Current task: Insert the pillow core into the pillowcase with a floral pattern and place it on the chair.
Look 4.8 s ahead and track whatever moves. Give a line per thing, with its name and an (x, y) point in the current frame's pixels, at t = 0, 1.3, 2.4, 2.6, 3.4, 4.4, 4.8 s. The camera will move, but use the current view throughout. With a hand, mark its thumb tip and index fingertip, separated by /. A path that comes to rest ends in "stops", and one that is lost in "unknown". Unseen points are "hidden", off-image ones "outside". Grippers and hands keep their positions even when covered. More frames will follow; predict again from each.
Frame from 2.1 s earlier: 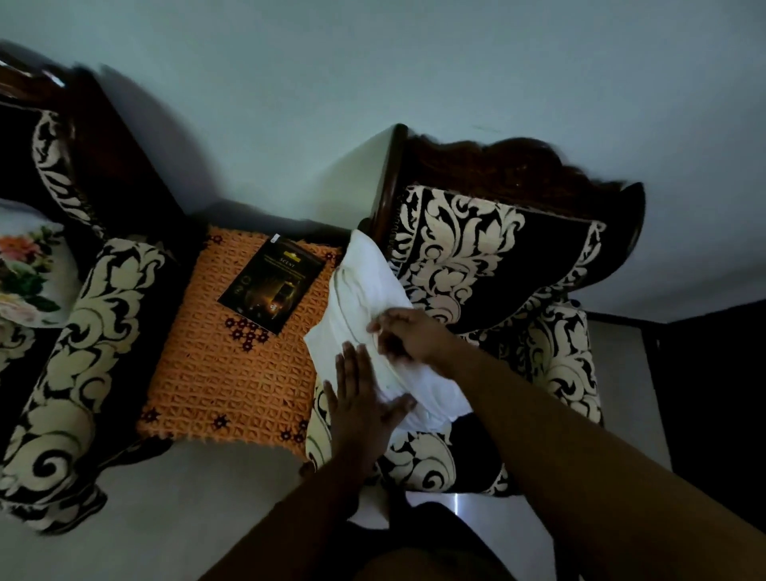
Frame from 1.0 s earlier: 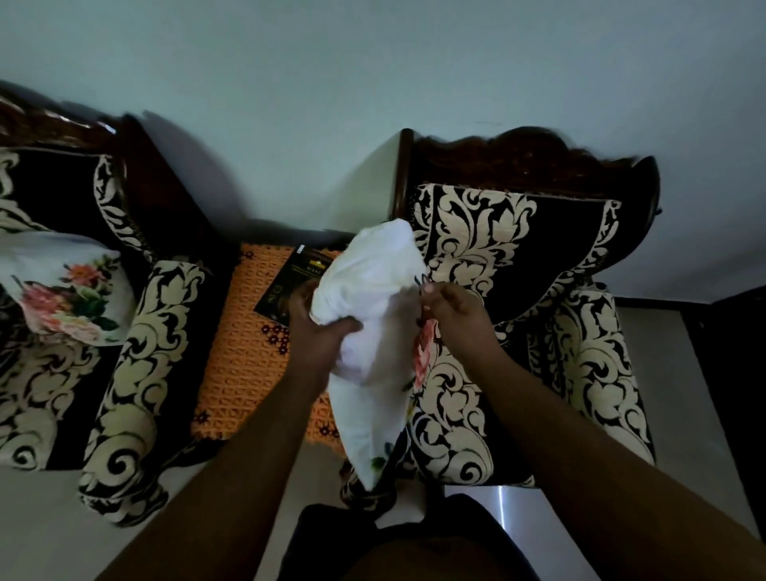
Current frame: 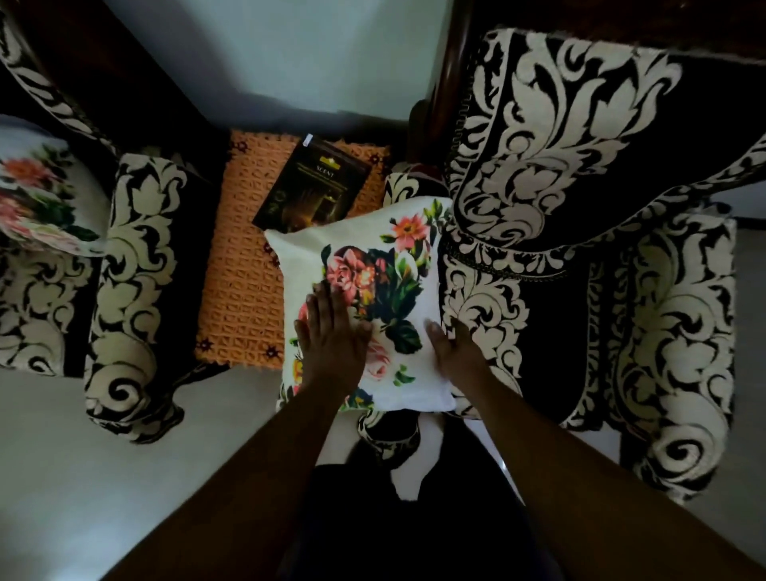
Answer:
white pillow in floral pillowcase: (365, 305) (380, 309) (381, 307) (381, 309) (422, 299) (551, 231) (561, 232)
left hand: (368, 322)/(332, 289) (366, 286)/(348, 255) (367, 274)/(344, 243) (364, 275)/(343, 245) (393, 259)/(338, 236) (538, 236)/(498, 195) (550, 221)/(489, 205)
right hand: (426, 322)/(449, 320) (376, 292)/(393, 253) (375, 267)/(386, 230) (370, 269)/(380, 230) (505, 254)/(513, 247) (605, 236)/(624, 223) (623, 233)/(641, 228)

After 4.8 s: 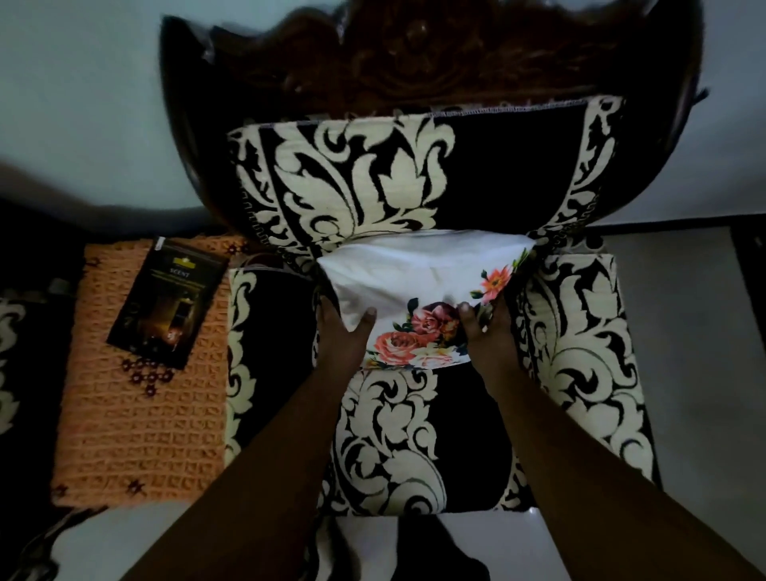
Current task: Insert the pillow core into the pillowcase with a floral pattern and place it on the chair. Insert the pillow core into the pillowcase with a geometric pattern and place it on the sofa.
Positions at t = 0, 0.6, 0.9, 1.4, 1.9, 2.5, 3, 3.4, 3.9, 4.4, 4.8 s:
white pillow in floral pillowcase: (421, 300) (437, 329) stops
left hand: (378, 303)/(326, 290) outside/(51, 552) outside unknown
right hand: (461, 302)/(494, 287) outside/(257, 471) outside unknown

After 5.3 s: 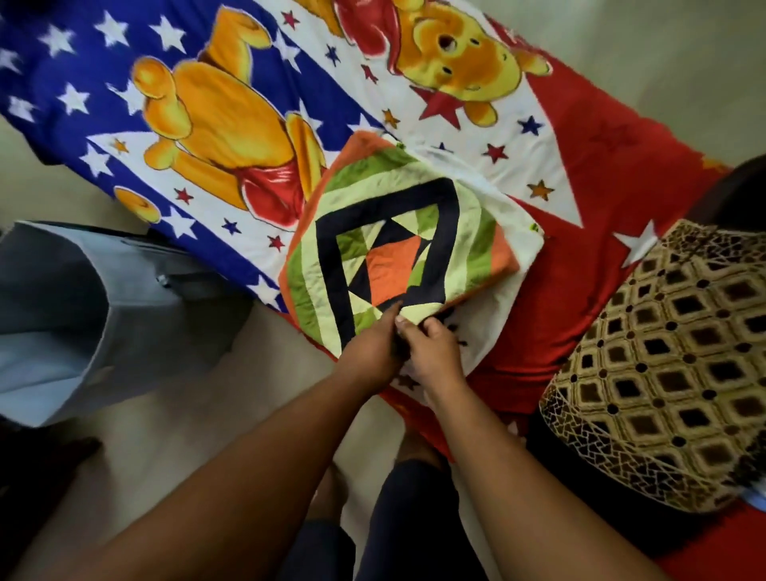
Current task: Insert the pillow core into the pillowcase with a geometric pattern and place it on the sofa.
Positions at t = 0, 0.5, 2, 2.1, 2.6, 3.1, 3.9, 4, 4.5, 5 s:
orange and green geometric pillowcase: (390, 258) (151, 384) outside outside outside outside outside outside outside outside
left hand: (407, 343)/(400, 298) outside unknown
right hand: (399, 320)/(399, 335) outside/(21, 388) outside outside outside outside outside outside outside outside

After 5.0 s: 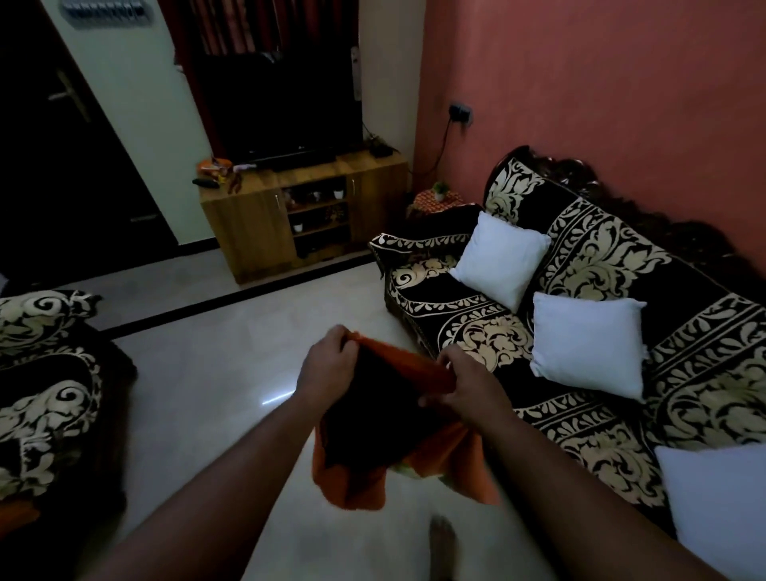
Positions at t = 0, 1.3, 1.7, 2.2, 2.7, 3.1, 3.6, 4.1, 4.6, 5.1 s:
orange and green geometric pillowcase: (393, 422) (415, 279) (415, 248) (443, 233) (463, 236) (461, 237) (457, 234) (424, 212) (392, 186) (395, 176)
plain white pillow core: (500, 260) (500, 260) (500, 260) (500, 260) (502, 255) (501, 263) (488, 273) (475, 244) (447, 209) (431, 207)
left hand: (352, 340)/(357, 343) (361, 276)/(353, 277) (372, 225)/(371, 233) (409, 208)/(409, 216) (441, 220)/(438, 228) (446, 226)/(440, 232) (439, 217)/(434, 222) (414, 190)/(413, 201) (393, 152)/(393, 162) (406, 142)/(408, 154)
right hand: (420, 402)/(442, 373) (468, 257)/(465, 250) (467, 244)/(464, 244) (484, 238)/(487, 241) (495, 241)/(505, 234) (491, 244)/(513, 227) (491, 246)/(502, 234) (485, 219)/(494, 208) (469, 181)/(482, 176) (439, 180)/(448, 170)

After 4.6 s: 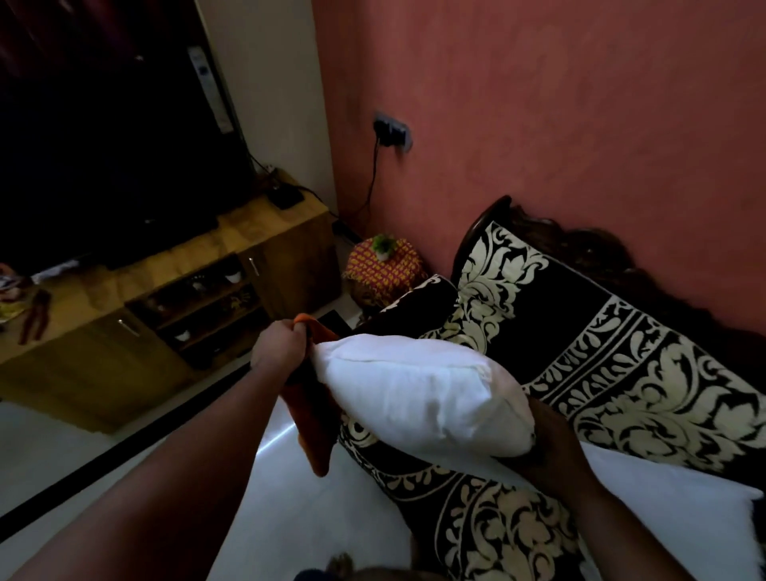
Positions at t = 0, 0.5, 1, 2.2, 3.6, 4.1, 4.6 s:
orange and green geometric pillowcase: (311, 401) (313, 407) (339, 417) (482, 308) (342, 386) (341, 362) (341, 369)
plain white pillow core: (425, 398) (397, 411) (408, 447) (482, 420) (498, 393) (493, 410) (442, 408)
left hand: (299, 320)/(302, 337) (322, 320)/(332, 337) (375, 336)/(376, 361) (457, 373)/(416, 317) (334, 283)/(332, 303) (314, 284)/(304, 319) (357, 294)/(339, 320)
right hand: (489, 433)/(504, 392) (420, 446)/(431, 394) (406, 430)/(405, 389) (503, 381)/(508, 330) (552, 403)/(544, 370) (537, 423)/(511, 381) (496, 424)/(473, 370)

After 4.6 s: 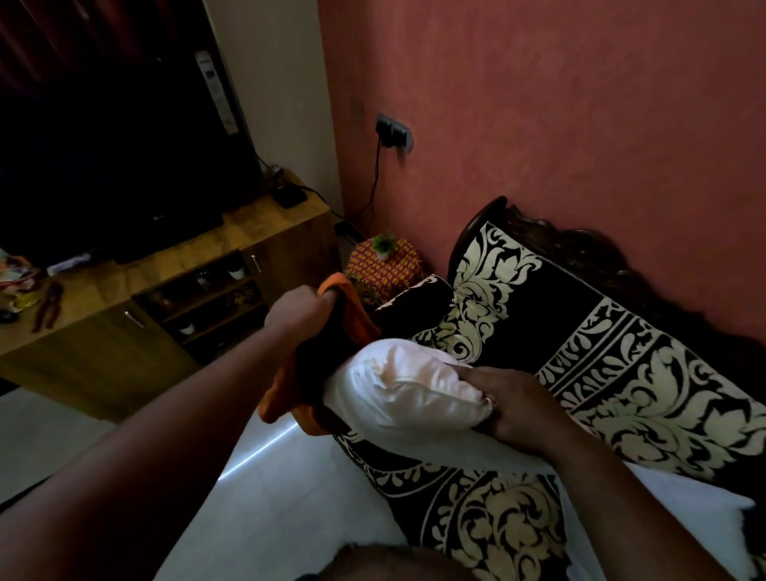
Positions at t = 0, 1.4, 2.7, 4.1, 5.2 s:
orange and green geometric pillowcase: (317, 359) (375, 320) (356, 309) (301, 316) (400, 247)
plain white pillow core: (416, 401) (434, 418) (439, 421) (416, 417) (451, 344)
left hand: (335, 287)/(317, 312) (402, 251)/(413, 254) (427, 297)/(427, 289) (355, 320)/(359, 316) (442, 283)/(419, 263)
right hand: (458, 415)/(438, 362) (406, 372)/(422, 348) (441, 376)/(440, 339) (450, 391)/(446, 358) (465, 336)/(472, 323)

